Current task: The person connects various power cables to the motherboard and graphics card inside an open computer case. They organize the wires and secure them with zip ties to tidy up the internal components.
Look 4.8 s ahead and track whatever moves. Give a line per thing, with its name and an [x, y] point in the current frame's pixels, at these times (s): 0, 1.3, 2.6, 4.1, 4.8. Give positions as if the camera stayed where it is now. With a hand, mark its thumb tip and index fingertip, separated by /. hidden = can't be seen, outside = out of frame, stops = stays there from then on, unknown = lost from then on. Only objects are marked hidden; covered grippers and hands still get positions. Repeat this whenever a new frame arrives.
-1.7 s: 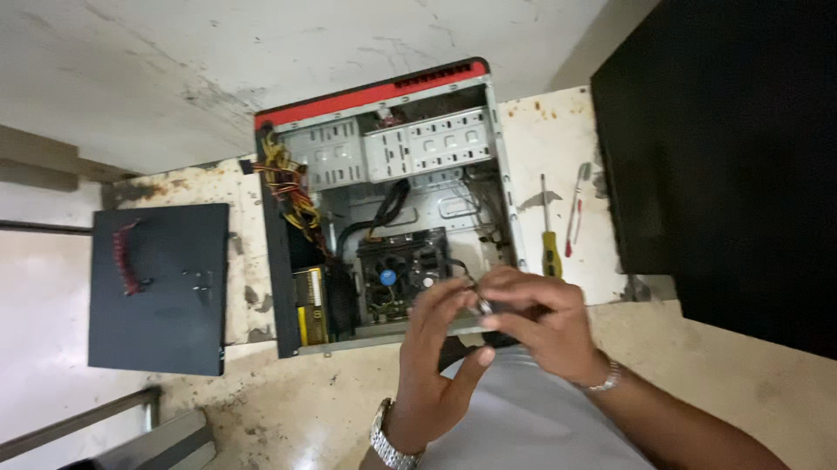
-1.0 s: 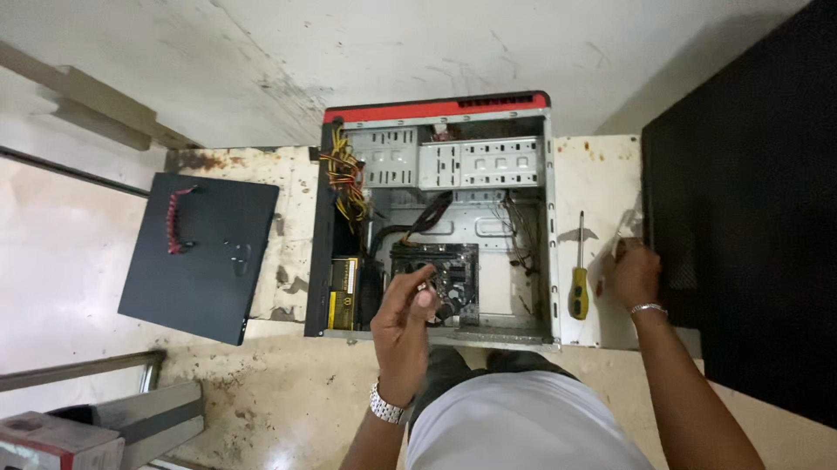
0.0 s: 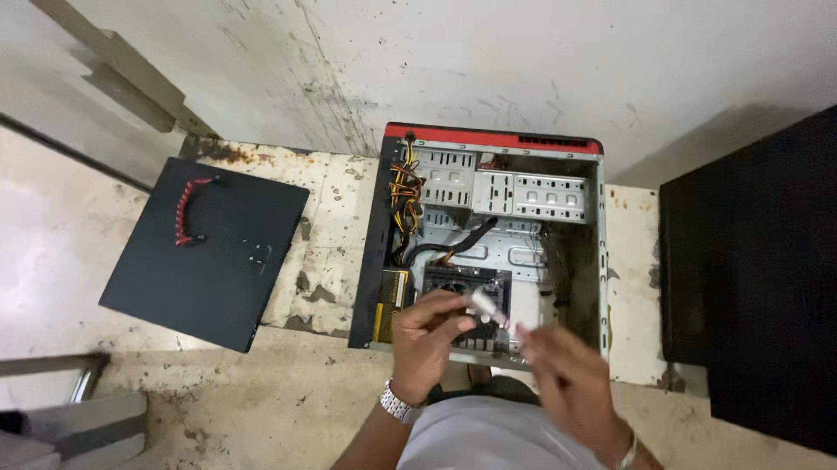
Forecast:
red and white toothbrush: [518, 332] [283, 266] [204, 182] [301, 261] [429, 264]
thin black connector cables: [473, 313] [417, 276] [406, 267] [415, 252] [445, 278]
left hand: [474, 319]/[469, 298] [411, 278]/[410, 276] [401, 235]/[406, 239] [417, 271]/[423, 252] [418, 282]/[419, 256]
right hand: [529, 351]/[517, 342] [472, 341]/[473, 312] [481, 296]/[467, 289] [481, 318]/[471, 308] [471, 278]/[479, 273]

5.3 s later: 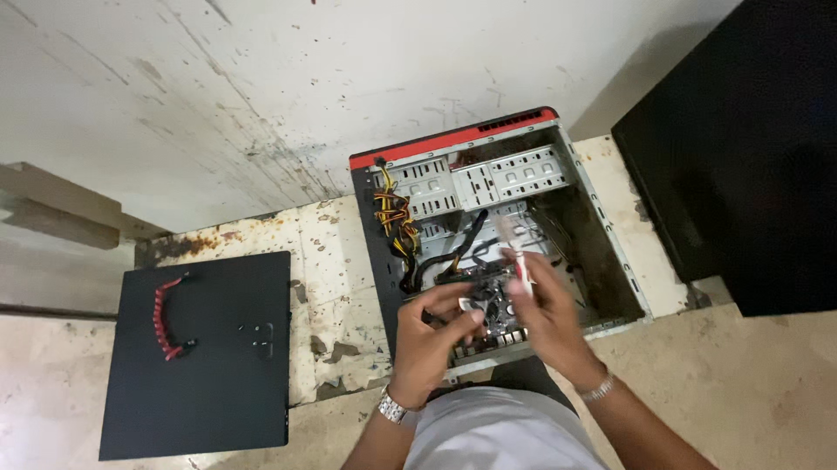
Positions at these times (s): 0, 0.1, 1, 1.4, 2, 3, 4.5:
red and white toothbrush: [521, 268] [504, 316] [521, 268] [488, 295] [502, 291] [528, 250] [523, 290]
thin black connector cables: [471, 295] [448, 310] [466, 317] [453, 298] [460, 301] [492, 306] [489, 321]
left hand: [485, 315]/[476, 288] [469, 306]/[462, 279] [471, 315]/[478, 290] [478, 312]/[462, 270] [470, 300]/[463, 260] [492, 330]/[497, 298] [511, 347]/[501, 307]
right hand: [512, 283]/[502, 251] [528, 311]/[508, 298] [521, 286]/[512, 276] [498, 306]/[484, 283] [518, 306]/[512, 283] [513, 277]/[497, 266] [495, 309]/[492, 297]

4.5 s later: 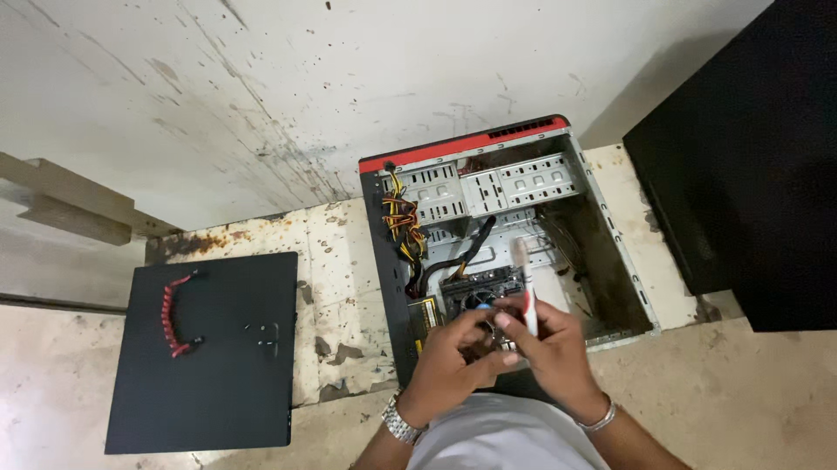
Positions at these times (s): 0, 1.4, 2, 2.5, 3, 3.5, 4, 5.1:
red and white toothbrush: [528, 298] [640, 230] [641, 221] stops
thin black connector cables: [494, 329] [501, 310] [580, 269] [544, 289] [492, 257] [489, 258] [486, 262] [559, 272]
left hand: [516, 357]/[506, 315] [496, 290]/[490, 276] [585, 288]/[574, 274] [544, 308]/[534, 302] [496, 317]/[471, 308] [499, 318]/[476, 309] [501, 321]/[478, 310] [546, 306]/[542, 293]
right hand: [501, 318]/[497, 306] [654, 227]/[652, 212] [601, 279]/[587, 279] [552, 282]/[547, 285] [500, 264]/[510, 257] [488, 269]/[502, 263] [493, 274]/[497, 272] [548, 196]/[534, 193]

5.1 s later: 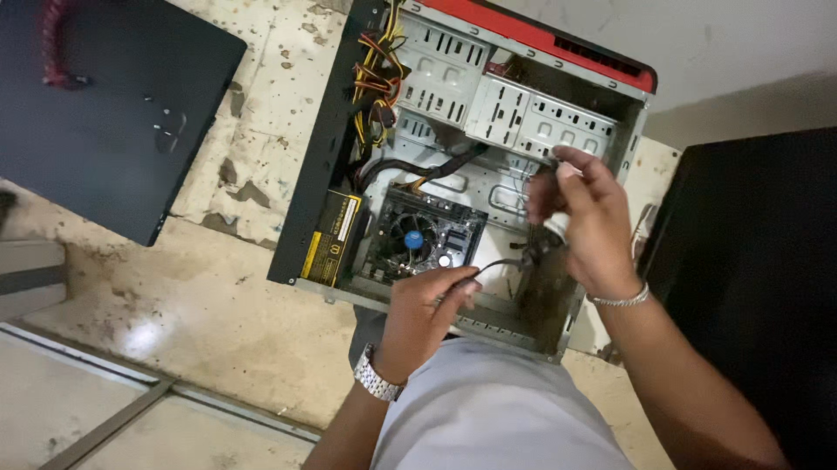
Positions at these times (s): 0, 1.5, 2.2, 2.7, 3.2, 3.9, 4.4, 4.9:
thin black connector cables: [513, 258] [470, 206] [473, 206] [490, 187] [476, 189] [469, 173] [476, 175] [471, 185]
left hand: [472, 284]/[479, 267] [415, 263]/[411, 244] [424, 265]/[420, 245] [446, 269]/[439, 251] [436, 272]/[429, 251] [438, 282]/[426, 254] [397, 273]/[402, 259] [338, 255]/[341, 235]
right hand: [567, 168]/[555, 152] [476, 207]/[486, 205] [479, 201]/[497, 211] [509, 187]/[503, 182] [489, 171]/[502, 175] [493, 148]/[499, 133] [494, 172]/[501, 166] [368, 132]/[358, 76]

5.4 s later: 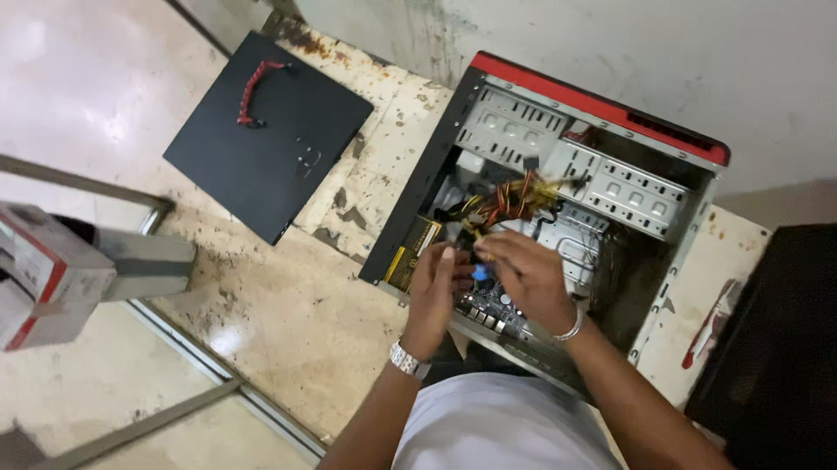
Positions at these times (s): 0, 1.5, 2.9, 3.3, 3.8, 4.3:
red and white toothbrush: [710, 324] [715, 328] [453, 261] [432, 273] [440, 273] [420, 258]
yellow, red and black power cable bundle: [504, 205] [519, 205] [466, 177] [468, 171] [468, 179] [462, 174]
left hand: [449, 247]/[458, 245] [445, 228]/[453, 217] [388, 237]/[389, 233] [385, 231]/[393, 233] [386, 240]/[388, 239] [371, 219]/[379, 197]
right hand: [492, 253]/[475, 243] [718, 338]/[718, 320] [455, 282]/[452, 258] [442, 291]/[436, 265] [452, 290]/[435, 270] [415, 275]/[419, 315]

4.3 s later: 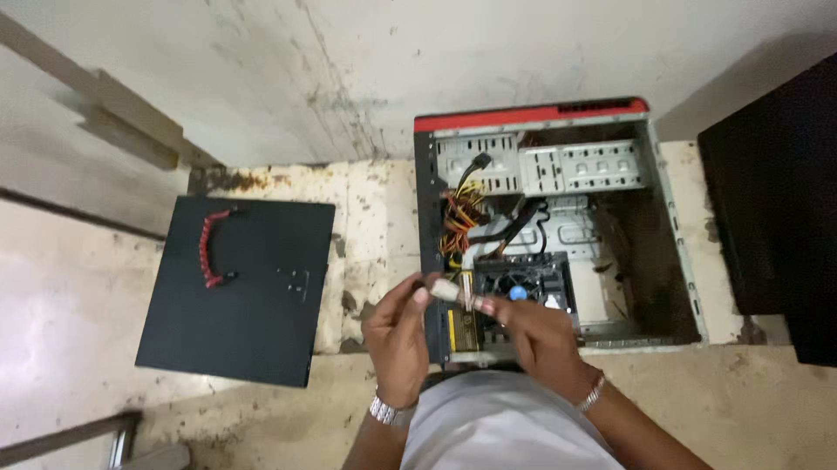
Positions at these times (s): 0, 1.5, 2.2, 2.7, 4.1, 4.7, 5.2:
red and white toothbrush: [484, 304] [490, 276] [495, 261] [509, 304] [522, 308] [521, 312] [540, 209]
yellow, red and black power cable bundle: [460, 217] [456, 264] [468, 261] [471, 260] [463, 246] [483, 249] [472, 255]
left hand: [425, 294]/[417, 271] [452, 279]/[441, 260] [487, 299]/[477, 287] [464, 277]/[462, 267] [461, 294]/[463, 262] [490, 290]/[466, 244] [494, 302]/[469, 268]
right hand: [500, 320]/[523, 355] [474, 287]/[473, 280] [490, 281]/[488, 264] [522, 316]/[518, 293] [536, 325]/[524, 310] [533, 327]/[528, 313] [520, 227]/[520, 227]

